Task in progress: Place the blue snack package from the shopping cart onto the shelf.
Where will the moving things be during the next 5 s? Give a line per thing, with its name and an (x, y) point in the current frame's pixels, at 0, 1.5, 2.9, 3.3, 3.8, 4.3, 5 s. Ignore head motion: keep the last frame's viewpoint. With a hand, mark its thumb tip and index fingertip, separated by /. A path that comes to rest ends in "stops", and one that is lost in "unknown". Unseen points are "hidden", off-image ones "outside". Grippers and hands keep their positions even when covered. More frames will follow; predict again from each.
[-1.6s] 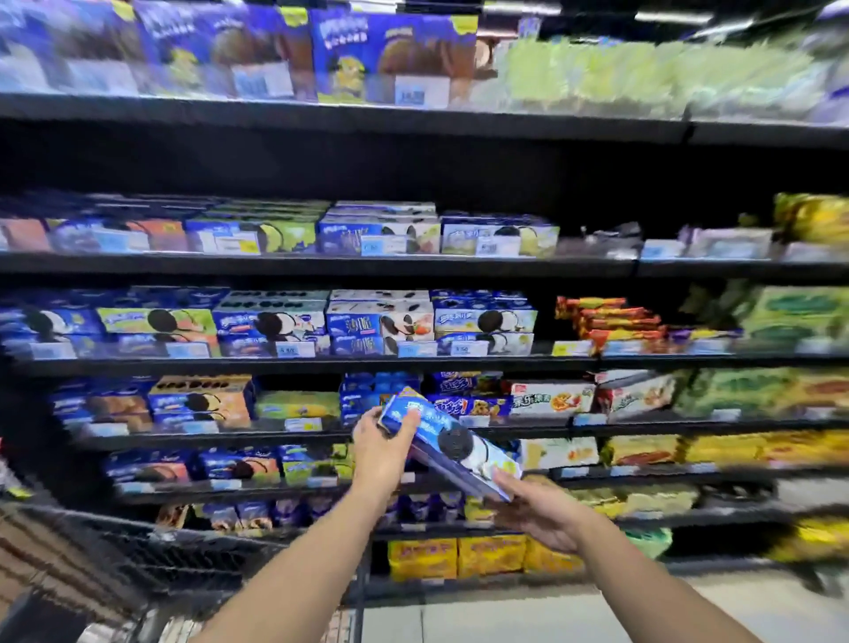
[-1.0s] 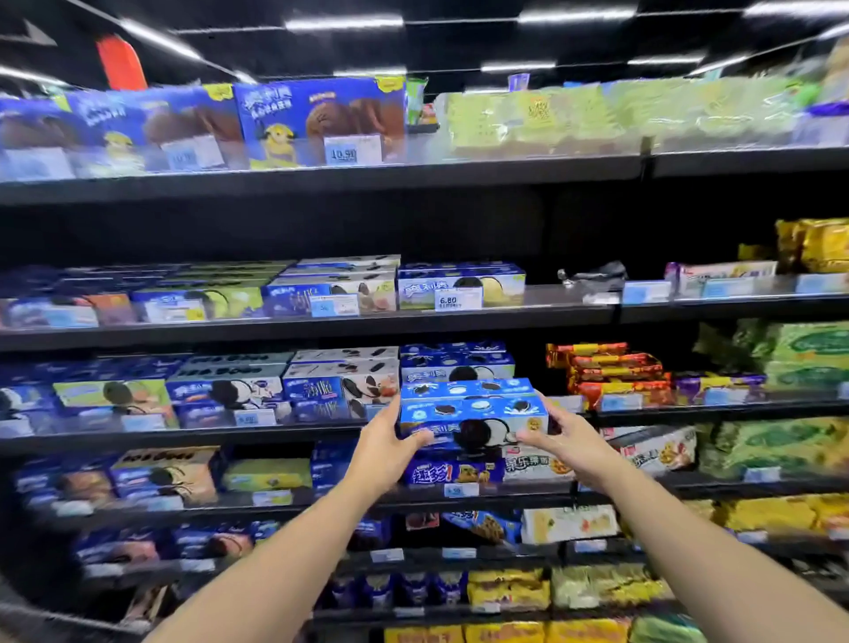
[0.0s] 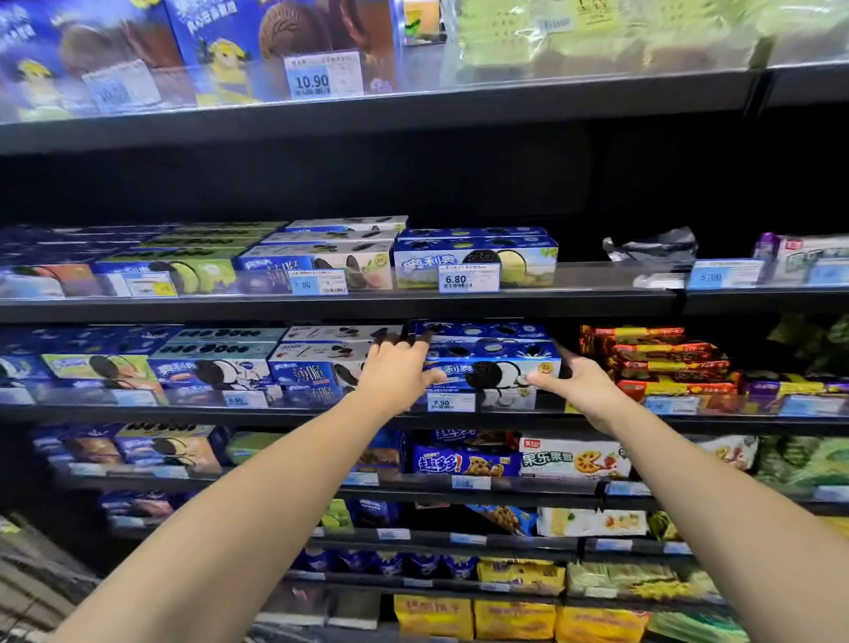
blue and white Oreo box: (491, 367) (475, 360) stops
left hand: (446, 371)/(418, 350) (251, 538)/(272, 516) outside outside outside (50, 603)/(74, 596) outside
right hand: (526, 377)/(537, 349) (370, 512)/(391, 491) outside outside outside outside outside

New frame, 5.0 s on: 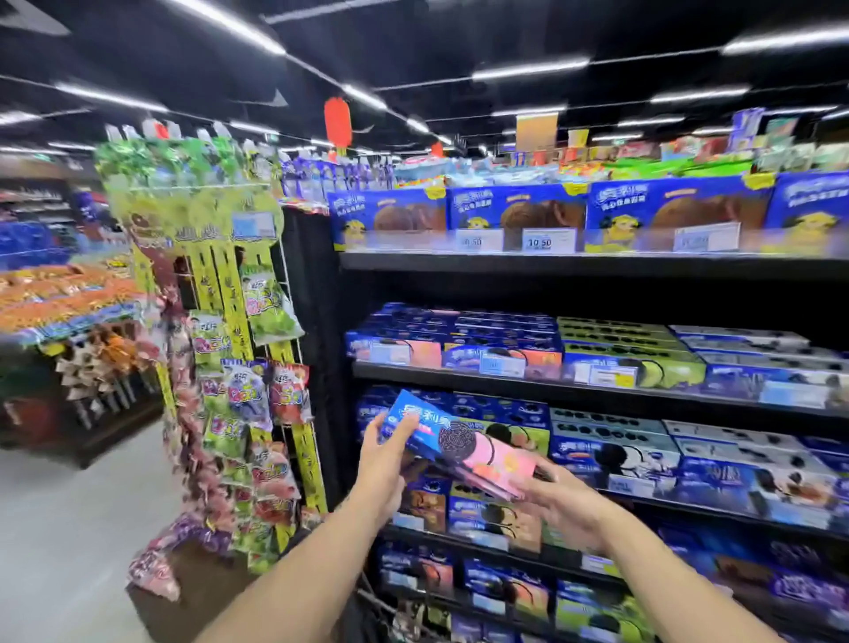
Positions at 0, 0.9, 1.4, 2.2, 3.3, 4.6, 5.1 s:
left hand: (416, 421)/(402, 417) (392, 330)/(376, 325) (376, 331)/(384, 300) (397, 379)/(405, 355) outside outside outside
right hand: (512, 497)/(509, 464) (454, 339)/(480, 308) (427, 338)/(447, 300) (437, 366)/(443, 346) outside outside outside

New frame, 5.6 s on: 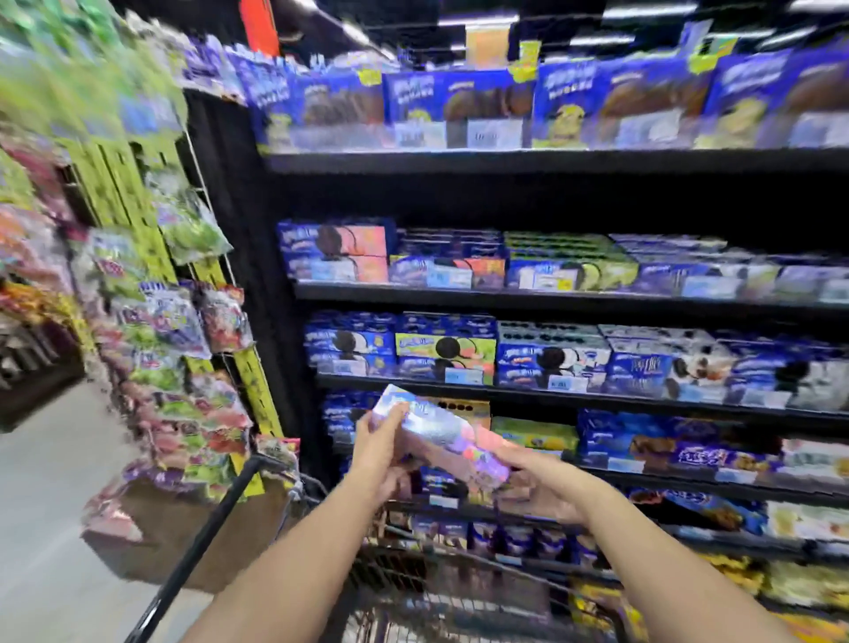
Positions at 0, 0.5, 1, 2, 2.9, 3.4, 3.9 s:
left hand: (407, 411)/(390, 418) (410, 292)/(405, 274) (433, 233)/(414, 230) (432, 247)/(431, 242) (409, 525)/(416, 519) outside outside
right hand: (489, 458)/(486, 465) (507, 310)/(525, 264) (505, 231)/(522, 218) (469, 247)/(468, 244) (456, 538)/(460, 540) outside outside

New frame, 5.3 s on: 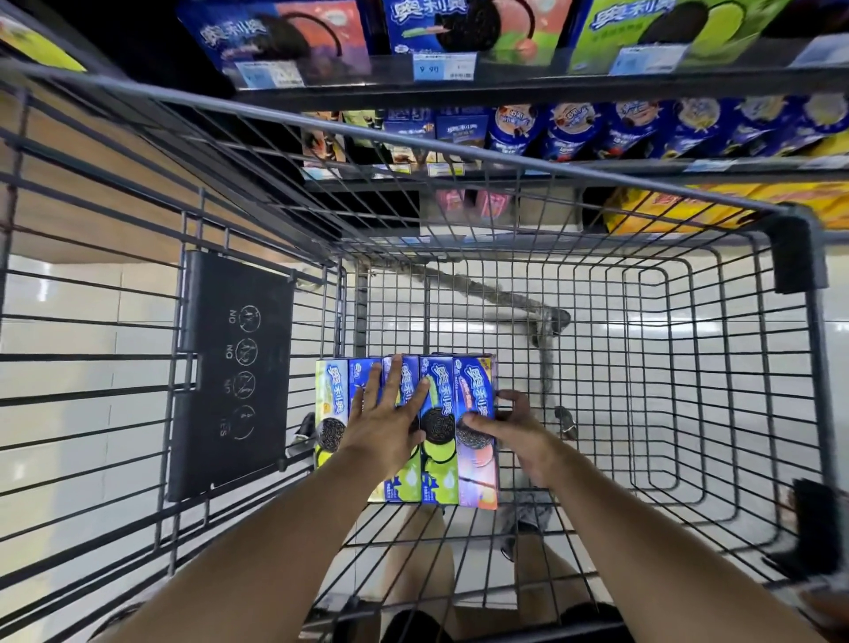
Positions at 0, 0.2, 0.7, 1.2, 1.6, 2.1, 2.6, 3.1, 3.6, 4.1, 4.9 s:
left hand: (422, 429)/(423, 376) (419, 425)/(425, 378) (518, 203)/(470, 200) unknown
right hand: (462, 430)/(491, 404) (459, 444)/(478, 391) (529, 400)/(498, 323) unknown

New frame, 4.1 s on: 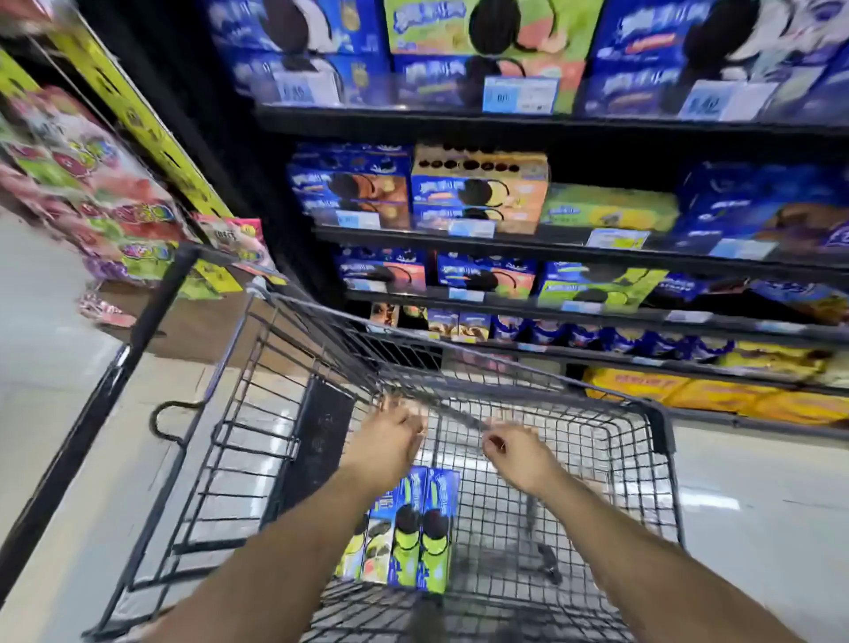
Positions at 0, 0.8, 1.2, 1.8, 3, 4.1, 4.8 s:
left hand: (418, 434)/(417, 428) (410, 532)/(415, 476) (405, 534)/(415, 477) (404, 533)/(415, 478) (520, 404)/(508, 404) unknown
right hand: (486, 443)/(485, 454) (429, 511)/(450, 500) (434, 487)/(459, 487) (426, 486)/(450, 491) (532, 482)/(515, 459) unknown

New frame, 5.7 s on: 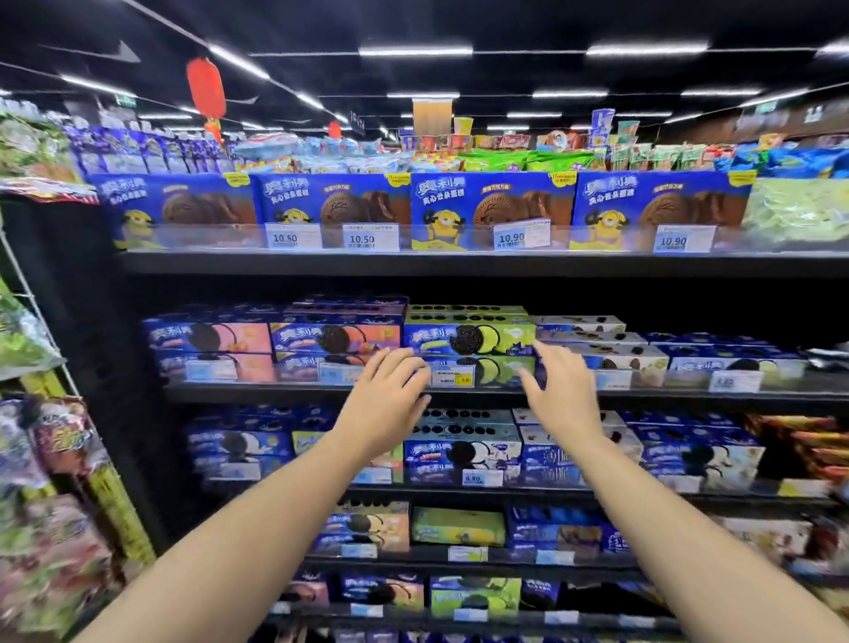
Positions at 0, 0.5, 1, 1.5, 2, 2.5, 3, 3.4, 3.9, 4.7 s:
left hand: (425, 396)/(426, 375) (342, 638)/(342, 617) outside outside outside outside outside (371, 593)/(356, 591) (420, 473)/(406, 458) (445, 353)/(428, 338)
right hand: (520, 369)/(533, 348) (395, 626)/(396, 619) outside outside outside outside outside outside (548, 510)/(557, 495) (534, 346)/(527, 339)

